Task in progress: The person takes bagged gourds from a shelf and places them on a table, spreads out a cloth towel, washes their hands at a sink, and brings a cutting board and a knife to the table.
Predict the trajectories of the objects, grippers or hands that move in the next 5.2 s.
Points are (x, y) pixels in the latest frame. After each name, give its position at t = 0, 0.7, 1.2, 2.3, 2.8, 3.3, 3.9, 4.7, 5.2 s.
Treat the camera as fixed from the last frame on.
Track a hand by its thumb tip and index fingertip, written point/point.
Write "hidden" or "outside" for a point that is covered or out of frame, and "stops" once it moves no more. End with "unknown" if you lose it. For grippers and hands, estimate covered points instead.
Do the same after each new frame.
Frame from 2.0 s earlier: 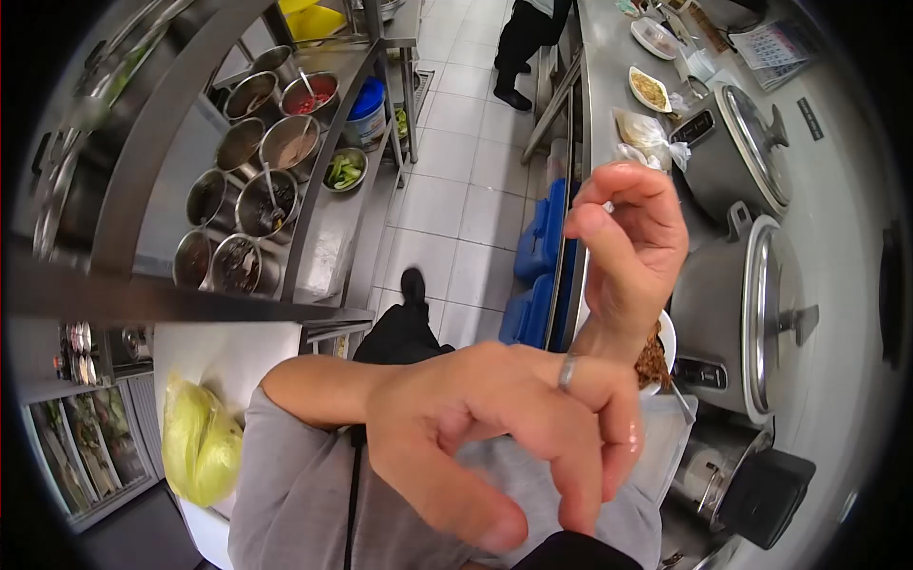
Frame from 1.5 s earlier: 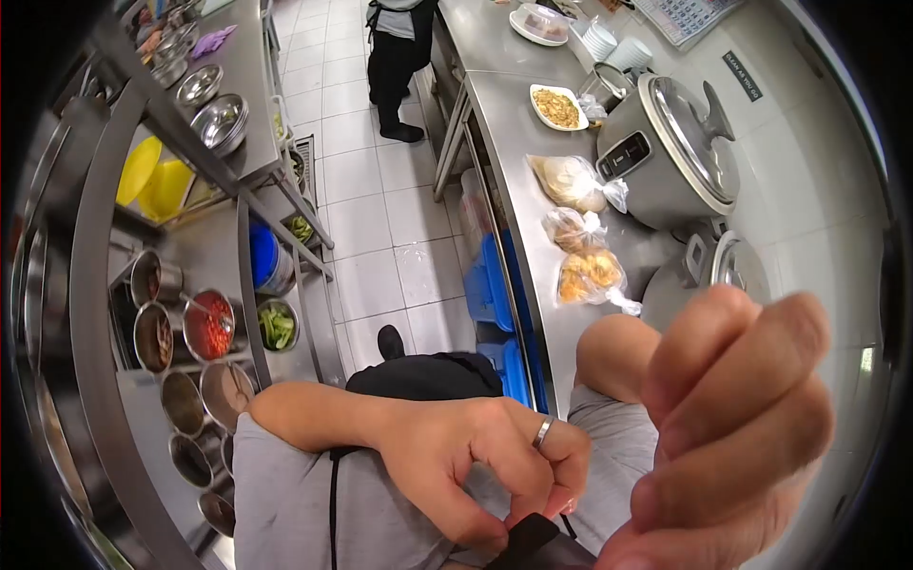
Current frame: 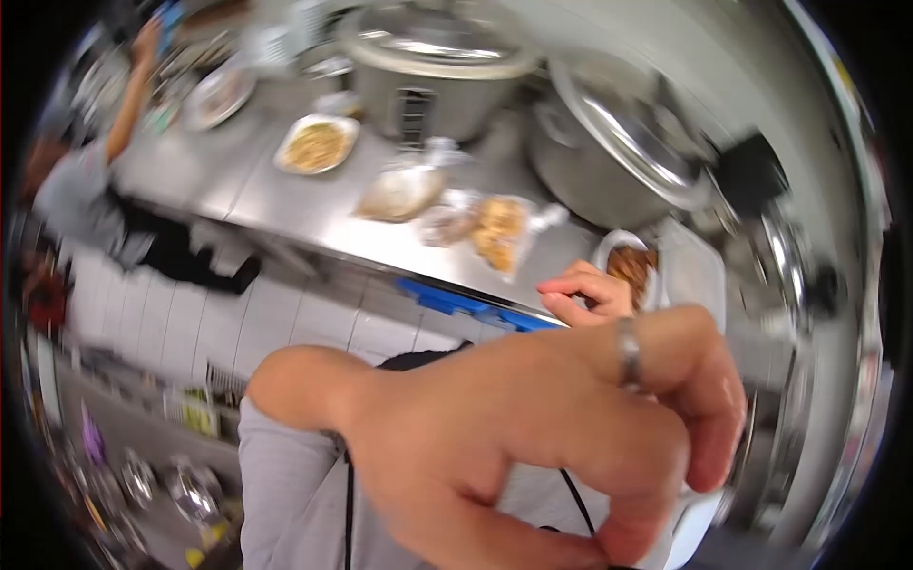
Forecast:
light blue cutting board: (683, 540) (683, 540) (683, 540) (690, 531) (704, 532) (731, 522) (791, 444) (805, 390) (802, 390)
left hand: (615, 565)/(618, 556) (778, 453)/(776, 450) (766, 379)/(764, 385) (715, 504)/(710, 502) (725, 511)/(720, 512) (751, 499)/(749, 500) (796, 422)/(794, 423) (803, 399)/(803, 398) (799, 412)/(796, 406)
right hand: (545, 302)/(546, 295) (735, 424)/(734, 419) (700, 464)/(696, 465) (685, 516)/(673, 518) (693, 520)/(688, 520) (713, 524)/(706, 538) (784, 476)/(781, 476) (811, 406)/(809, 405) (806, 408)/(805, 408)

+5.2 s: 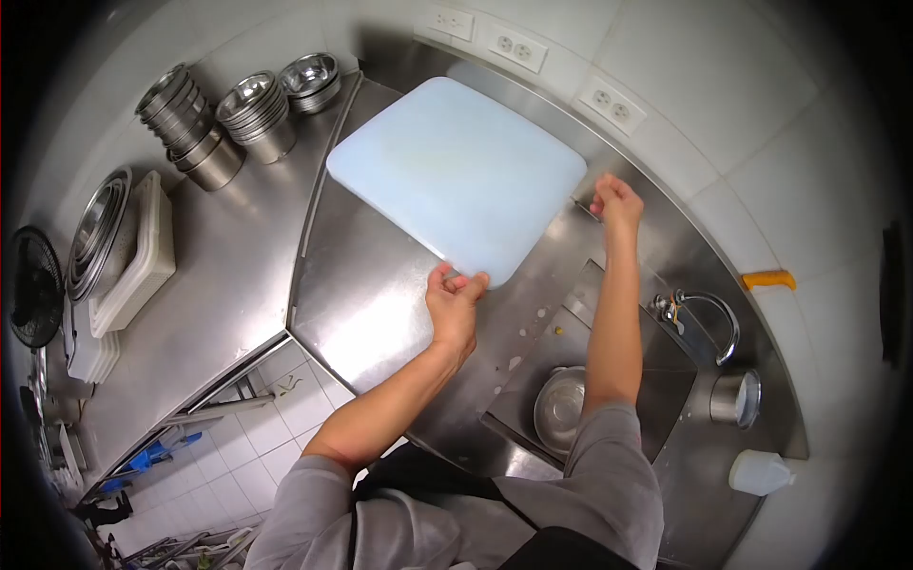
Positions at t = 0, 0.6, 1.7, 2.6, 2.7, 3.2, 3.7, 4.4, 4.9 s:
left hand: (483, 274)/(455, 262) (496, 288)/(450, 268) (649, 405)/(641, 400) (643, 378)/(641, 384) (642, 374)/(642, 384) (648, 385)/(640, 385) (632, 374)/(637, 377) (645, 381)/(645, 376) (631, 379)/(636, 374)
right hand: (596, 181)/(596, 180) (632, 338)/(645, 332) (655, 392)/(627, 382) (618, 408)/(625, 389) (629, 406)/(628, 391) (648, 377)/(624, 376) (649, 368)/(642, 367) (674, 349)/(673, 351) (651, 385)/(626, 378)

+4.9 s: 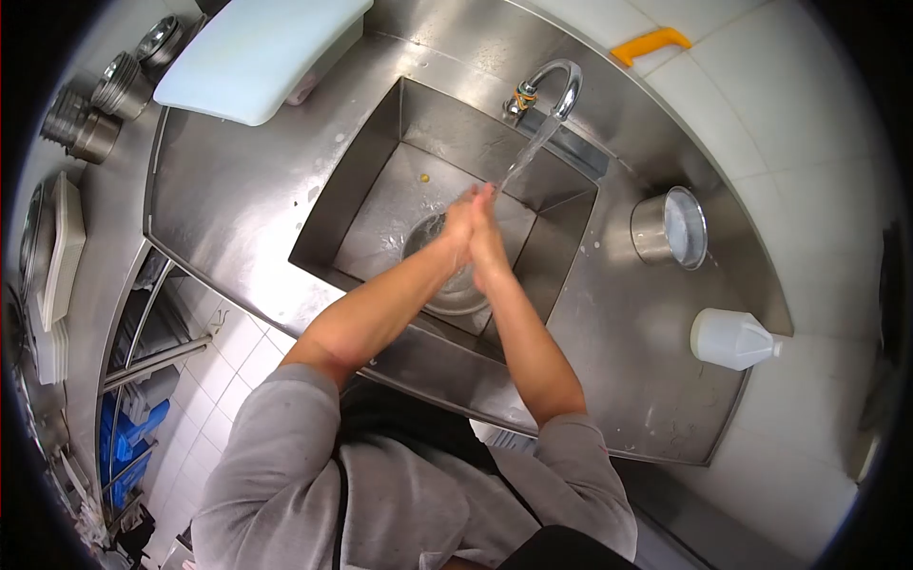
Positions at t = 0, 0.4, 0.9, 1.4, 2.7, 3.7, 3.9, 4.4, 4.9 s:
metal faucet handle: (516, 104) (516, 104) (516, 104) (516, 104) (524, 109) (512, 109) (514, 108) (518, 112) (551, 95)
left hand: (474, 191)/(486, 187) (518, 231)/(526, 228) (305, 286)/(298, 235) (283, 465)/(281, 466) (237, 441)/(234, 433) (241, 448)/(238, 440) (246, 451)/(243, 442) (248, 454)/(244, 446) (253, 454)/(249, 450)
right hand: (496, 189)/(477, 197) (528, 164)/(524, 171) (550, 109)/(542, 115) (572, 158)/(566, 161) (524, 104)/(524, 121) (516, 90)/(494, 113) (522, 93)/(493, 107) (518, 86)/(510, 101) (542, 91)/(540, 91)

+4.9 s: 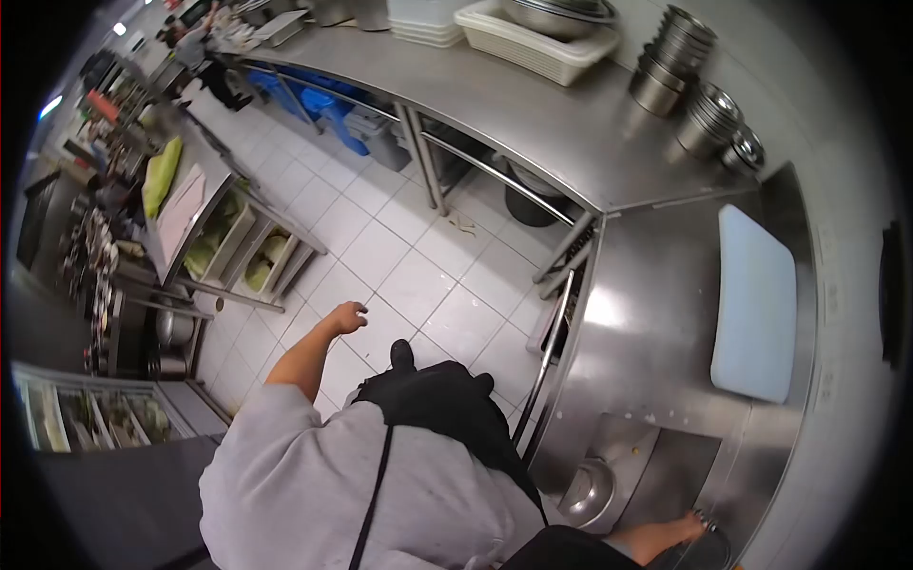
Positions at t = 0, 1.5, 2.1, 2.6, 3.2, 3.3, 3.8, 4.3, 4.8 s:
pink cloth towel: (180, 211) (180, 211) (180, 211) (175, 197) (173, 187) (168, 184) (169, 169) (170, 105) hidden
left hand: (365, 325)/(365, 313) (335, 301)/(336, 293) (197, 194)/(194, 192) (199, 194)/(197, 193) (207, 181)/(206, 188) (205, 179)/(208, 184) (199, 168)/(186, 173) (199, 95)/(200, 97) (200, 87)/(201, 86)
right hand: (707, 517)/(706, 514) (575, 254)/(575, 260) (451, 245)/(452, 248) (312, 128)/(317, 127) (199, 168)/(191, 172) (201, 163)/(194, 168) (210, 128)/(205, 131) (209, 91)/(210, 93) (217, 83)/(216, 83)

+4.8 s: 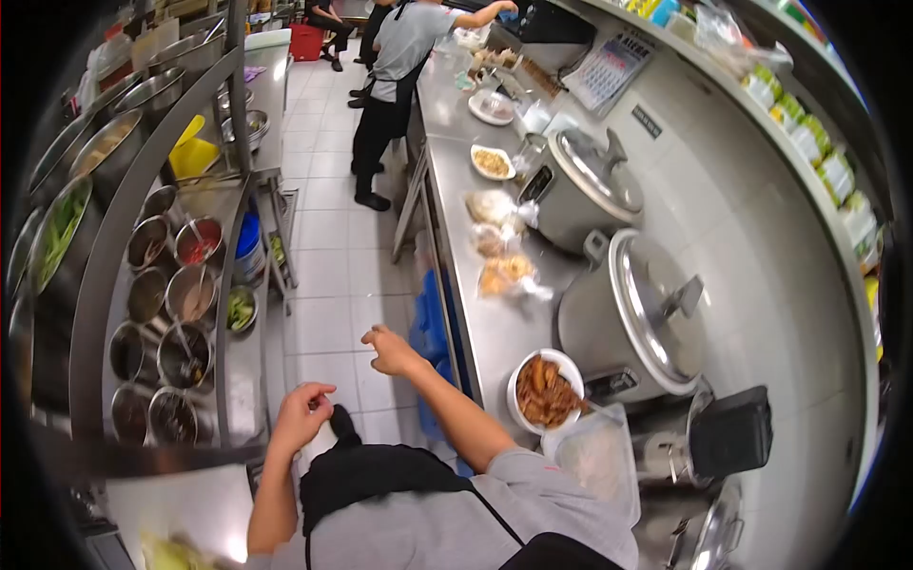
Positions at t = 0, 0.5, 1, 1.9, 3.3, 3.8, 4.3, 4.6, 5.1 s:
white stained cutting board: hidden hidden hidden hidden hidden outside (468, 78) (452, 126) (444, 120)
left hand: (325, 406)/(331, 390) (365, 266)/(374, 255) (344, 253)/(341, 253) (457, 58)/(464, 65) unknown
right hand: (370, 351)/(368, 338) (394, 244)/(398, 238) (386, 163)/(388, 164) (399, 192)/(397, 201) unknown

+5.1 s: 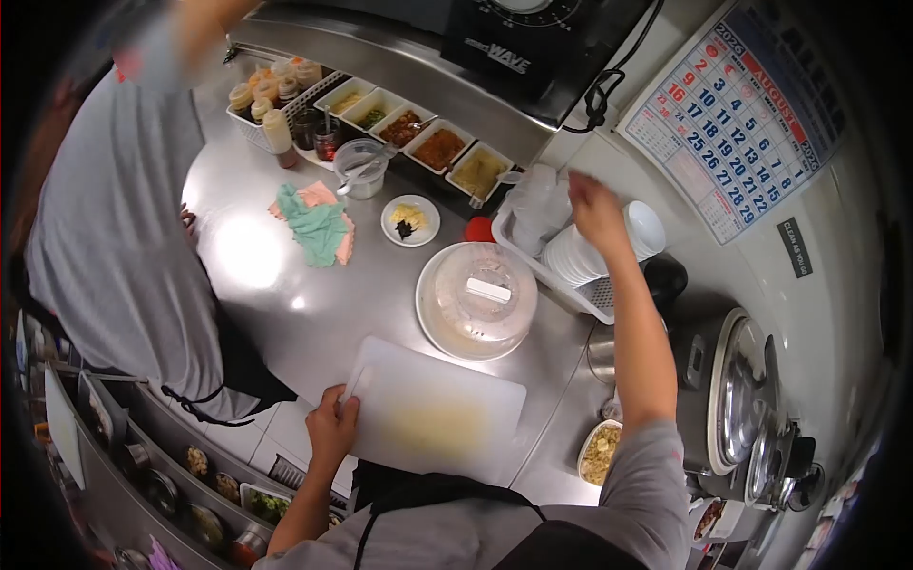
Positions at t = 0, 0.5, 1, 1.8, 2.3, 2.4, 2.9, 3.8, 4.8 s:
orange-handled knife: hidden hidden hidden hidden hidden hidden hidden (492, 130) (621, 227)
left hand: (353, 401)/(345, 392) (353, 399)/(344, 390) (366, 347)/(357, 342) (541, 145)/(554, 128) (535, 149)/(528, 143) (524, 165)/(523, 157) (510, 170)/(511, 163) (505, 175)/(506, 166) (518, 149)/(534, 128)
right hand: (572, 190)/(568, 175) (549, 148)/(541, 146) (545, 143)/(540, 143) (541, 160)/(534, 155) (510, 153)/(504, 141) (508, 156)/(503, 145) (509, 162)/(506, 154) (505, 147)/(504, 139) (647, 288)/(655, 279)

